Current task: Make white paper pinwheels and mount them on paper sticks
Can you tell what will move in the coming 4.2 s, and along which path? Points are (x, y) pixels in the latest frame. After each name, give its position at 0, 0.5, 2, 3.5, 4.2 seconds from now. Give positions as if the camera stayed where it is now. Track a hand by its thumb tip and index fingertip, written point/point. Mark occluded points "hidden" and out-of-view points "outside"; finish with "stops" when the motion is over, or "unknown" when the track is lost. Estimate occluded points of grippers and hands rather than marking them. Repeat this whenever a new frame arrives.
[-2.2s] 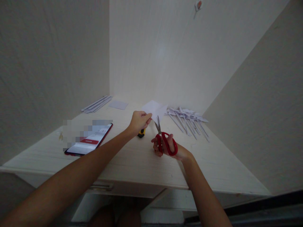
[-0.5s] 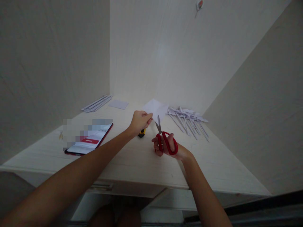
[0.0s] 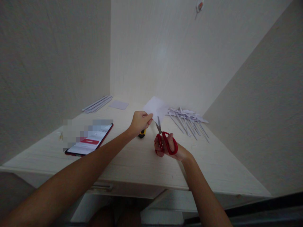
red-handled scissors: (163, 137) (163, 137) (164, 137) (164, 137) (174, 131)
left hand: (152, 115)/(150, 120) (152, 115)/(150, 121) (153, 116)/(154, 122) (153, 117)/(153, 123) (145, 113)/(146, 113)
right hand: (171, 131)/(157, 143) (170, 132)/(157, 142) (167, 132)/(159, 142) (163, 132)/(162, 146) (174, 127)/(169, 135)

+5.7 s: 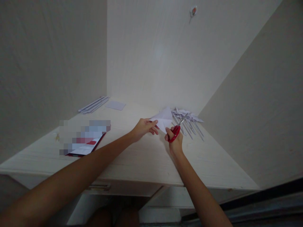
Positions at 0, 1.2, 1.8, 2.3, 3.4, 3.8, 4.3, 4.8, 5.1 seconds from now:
red-handled scissors: (177, 130) (165, 131) (165, 132) (165, 132) (160, 139) stops
creased white paper square: (162, 119) (153, 110) (149, 107) (153, 108) (151, 110) (155, 110) stops
left hand: (159, 121)/(158, 125) (148, 114)/(148, 119) (146, 113)/(146, 118) (148, 113)/(148, 119) (147, 112)/(147, 117) (150, 115)/(150, 121) (152, 116)/(151, 122) stops
right hand: (166, 127)/(172, 130) (156, 135)/(159, 134) unknown

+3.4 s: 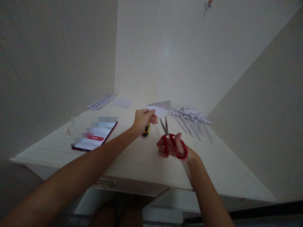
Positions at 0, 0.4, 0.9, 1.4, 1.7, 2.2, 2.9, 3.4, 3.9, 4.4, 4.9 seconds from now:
left hand: (155, 111)/(155, 116) (158, 114)/(158, 120) stops
right hand: (178, 132)/(159, 147) (178, 130)/(158, 145) (180, 130)/(159, 145) (180, 131)/(159, 145) (181, 131)/(158, 144) (180, 131)/(159, 145) (179, 129)/(163, 146) (178, 129)/(164, 144) (177, 128)/(166, 144) stops

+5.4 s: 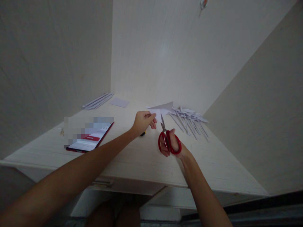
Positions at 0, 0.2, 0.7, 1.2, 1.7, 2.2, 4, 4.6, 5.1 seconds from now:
red-handled scissors: (167, 136) (166, 136) (166, 136) (166, 136) (165, 137) (181, 130) hidden (171, 133) (173, 130)
creased white paper square: (161, 110) (161, 110) (161, 110) (161, 110) (159, 108) (160, 119) (156, 108) stops
left hand: (156, 114)/(156, 120) (156, 114)/(156, 120) (156, 114)/(156, 120) (156, 115)/(156, 121) (153, 112)/(152, 118) (155, 120)/(157, 119) (149, 112)/(150, 117) stops
right hand: (173, 128)/(164, 144) (172, 128)/(164, 144) (172, 128)/(164, 145) (170, 127)/(164, 145) (170, 129)/(163, 147) (173, 125)/(175, 122) unknown

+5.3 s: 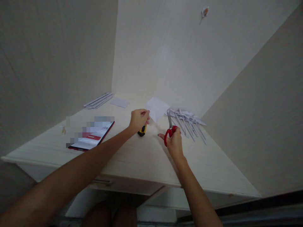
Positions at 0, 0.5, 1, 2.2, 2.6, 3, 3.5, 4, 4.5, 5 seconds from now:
red-handled scissors: (171, 131) (166, 137) (165, 138) (163, 138) stops
right hand: (159, 133)/(170, 130) (173, 131)/(157, 142) (172, 131)/(157, 144) (169, 130)/(154, 144) stops

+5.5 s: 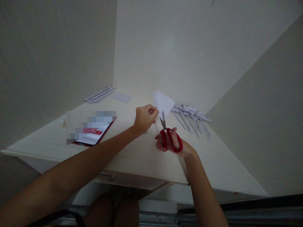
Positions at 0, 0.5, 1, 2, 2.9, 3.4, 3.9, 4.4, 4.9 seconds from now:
right hand: (173, 126)/(158, 140) (174, 126)/(159, 140) (174, 126)/(158, 141) (174, 125)/(158, 140) (172, 126)/(161, 141) stops

